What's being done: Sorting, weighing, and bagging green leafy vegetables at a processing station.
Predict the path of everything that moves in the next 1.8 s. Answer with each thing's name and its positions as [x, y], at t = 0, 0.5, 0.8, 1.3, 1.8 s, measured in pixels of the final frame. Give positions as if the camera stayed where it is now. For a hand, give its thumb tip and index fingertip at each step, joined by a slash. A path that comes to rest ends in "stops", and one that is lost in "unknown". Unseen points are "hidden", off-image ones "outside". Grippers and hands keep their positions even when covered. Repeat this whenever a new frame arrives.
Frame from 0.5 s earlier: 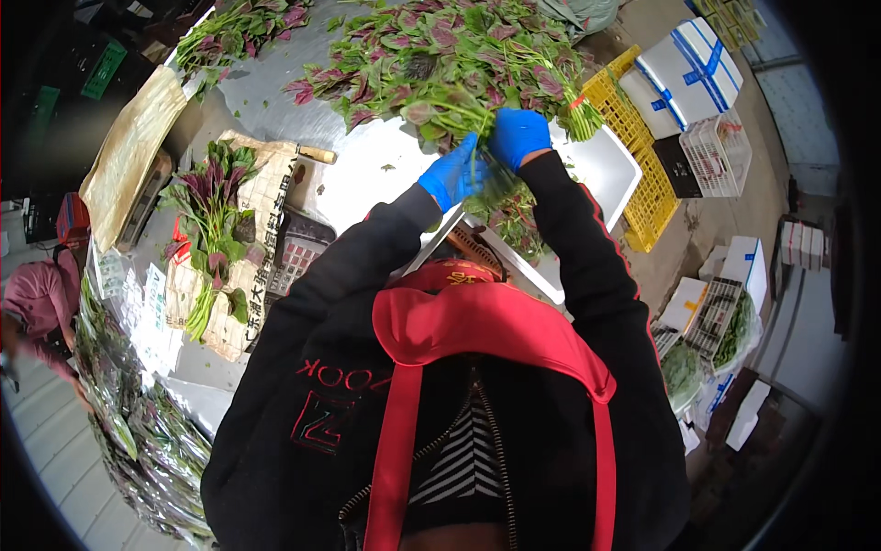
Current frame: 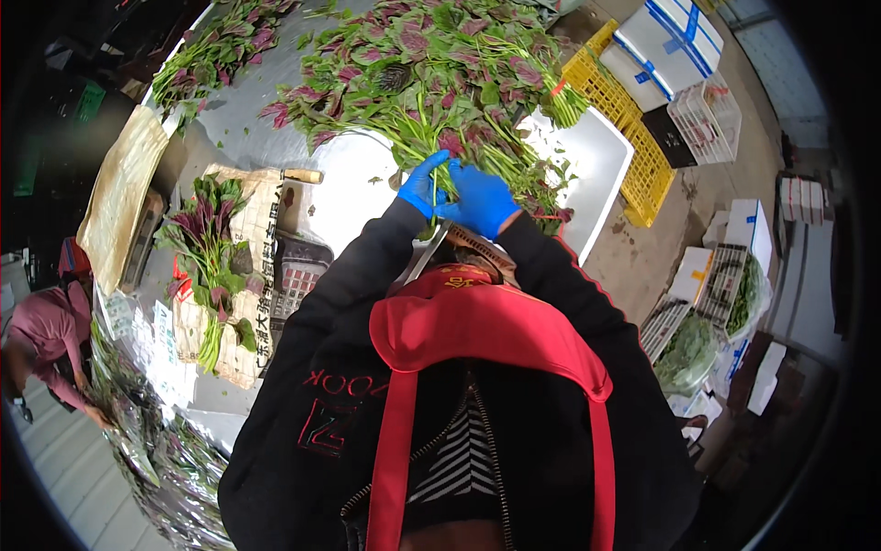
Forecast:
bunch of red-green amaranth: [427, 138] [429, 143] [425, 144] [400, 89] [439, 3]
left hand: [444, 154]/[462, 161] [439, 147]/[463, 155] [436, 147]/[456, 154] [377, 75]/[398, 69] [463, 17]/[479, 15]
right hand: [448, 197]/[458, 179] [457, 175]/[463, 175] [442, 195]/[446, 183] [461, 172]/[461, 127] [471, 168]/[476, 128]

